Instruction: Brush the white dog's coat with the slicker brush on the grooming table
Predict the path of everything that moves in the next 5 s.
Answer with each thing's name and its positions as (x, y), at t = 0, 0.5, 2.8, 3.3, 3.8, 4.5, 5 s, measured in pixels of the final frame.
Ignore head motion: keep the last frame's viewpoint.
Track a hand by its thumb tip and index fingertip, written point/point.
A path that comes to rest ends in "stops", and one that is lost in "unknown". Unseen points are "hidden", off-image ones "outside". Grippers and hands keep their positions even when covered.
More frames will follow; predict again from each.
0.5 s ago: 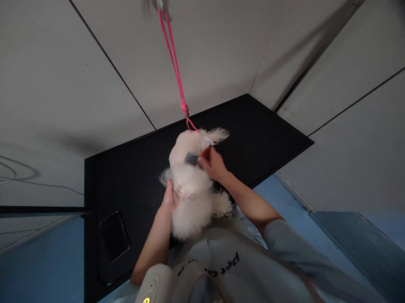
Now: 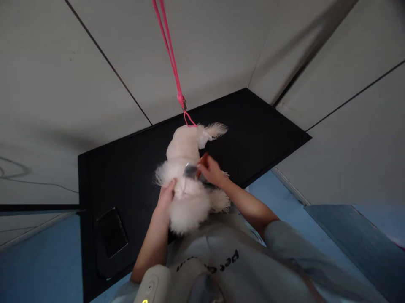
slicker brush with wooden handle: (195, 169) (186, 182) (233, 193) (246, 190) (216, 204) (222, 193) (210, 207)
left hand: (178, 179)/(178, 176) (176, 179)/(185, 180) (198, 197)/(200, 195) (198, 197)/(200, 194) (199, 195)/(207, 191) (200, 205)/(202, 205) (201, 216)/(202, 216)
right hand: (199, 167)/(200, 166) (191, 174)/(193, 171) (237, 187)/(236, 187) (245, 188)/(243, 187) (232, 194)/(230, 192) (226, 186)/(227, 186) (216, 189)/(217, 188)

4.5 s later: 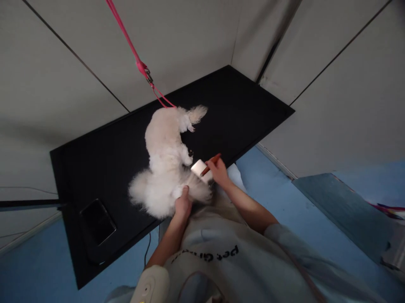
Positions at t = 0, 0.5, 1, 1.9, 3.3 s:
slicker brush with wooden handle: (205, 170) (194, 185) (198, 176) (222, 178) (220, 167)
left hand: (186, 185)/(188, 185) (188, 195)/(189, 195) (184, 194)/(186, 190) (188, 178)/(190, 174) (185, 178)/(190, 172)
right hand: (208, 162)/(210, 163) (199, 167)/(201, 166) (202, 168)/(203, 167) (230, 171)/(229, 171) (222, 164)/(221, 163)

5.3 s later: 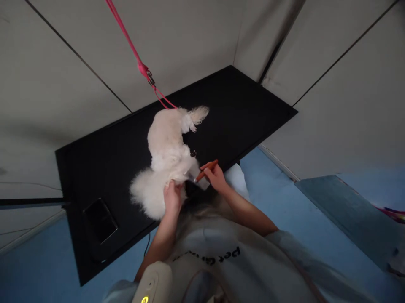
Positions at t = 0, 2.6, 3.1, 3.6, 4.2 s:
slicker brush with wooden handle: (202, 175) (177, 146) (172, 148) (167, 168) (177, 170)
left hand: (170, 178)/(176, 176) (167, 178)/(165, 181) (167, 177)/(166, 178) (166, 177)/(165, 178) (154, 180)/(154, 181)
right hand: (211, 165)/(212, 164) (177, 148)/(179, 147) (173, 145)/(175, 143) (171, 152)/(173, 150) (183, 164)/(185, 164)

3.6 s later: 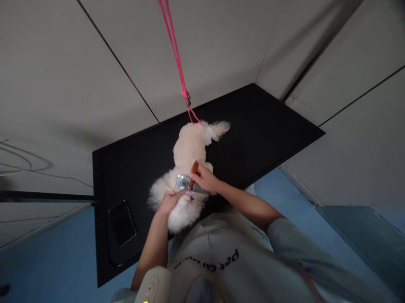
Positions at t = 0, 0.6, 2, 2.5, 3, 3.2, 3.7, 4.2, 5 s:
slicker brush with wooden handle: (190, 181) (199, 184) (195, 162) (198, 169) (236, 171) (219, 200) (228, 195) (212, 203) (229, 190)
left hand: (188, 190)/(185, 190) (175, 191)/(174, 191) unknown
right hand: (195, 165)/(197, 164) (206, 179)/(206, 178) (194, 161)/(195, 161) (197, 166)/(198, 166) (238, 171)/(239, 170) (224, 193)/(226, 192) (229, 190)/(230, 189) (224, 195)/(224, 193) (235, 188)/(236, 187)

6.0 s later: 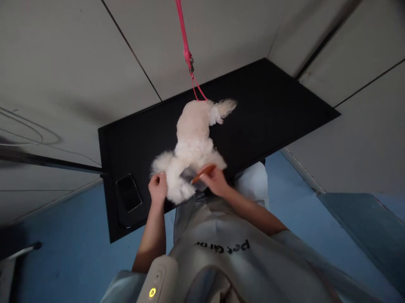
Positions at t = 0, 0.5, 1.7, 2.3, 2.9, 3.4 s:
slicker brush with wooden handle: (195, 178) (197, 166) (231, 151) (234, 143) (233, 146) (230, 157)
small white dog: (192, 148) (192, 148) (196, 144) stops
left hand: (164, 174)/(166, 176) (174, 179)/(176, 187) (204, 156)/(204, 156) (207, 152)/(209, 153) (204, 154)/(209, 150) (211, 160)/(210, 157)
right hand: (205, 168)/(206, 166) (198, 163)/(198, 158) (232, 151)/(235, 144) (232, 149)/(233, 145) (231, 150)/(232, 144) (234, 155)/(235, 151)

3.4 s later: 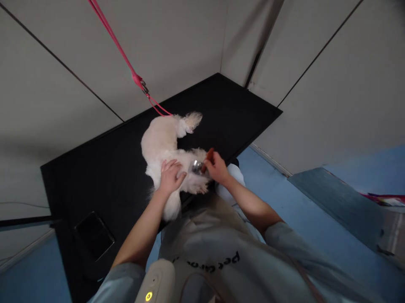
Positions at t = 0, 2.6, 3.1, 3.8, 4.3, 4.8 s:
slicker brush with wooden handle: (202, 166) (207, 212) (207, 207) (208, 224) (198, 150) (174, 141)
small white dog: (167, 157) hidden hidden (169, 165) (164, 149) (155, 146)
right hand: (205, 163)/(205, 158) (211, 215)/(208, 216) (212, 215)/(208, 216) (220, 225)/(219, 229) (180, 165)/(183, 164) (161, 159)/(161, 162)

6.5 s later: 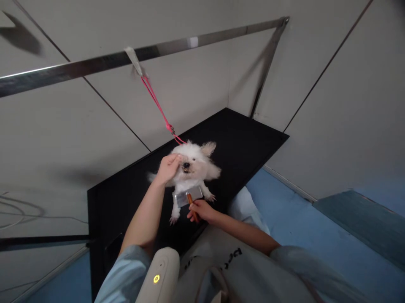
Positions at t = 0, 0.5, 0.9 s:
slicker brush with wooden handle: (189, 199) (195, 176) (196, 191)
left hand: (183, 155)/(181, 164) (194, 153)/(187, 163) (198, 151)/(190, 159)
right hand: (188, 199)/(189, 202) (191, 191)/(192, 194) (190, 197)/(191, 201)

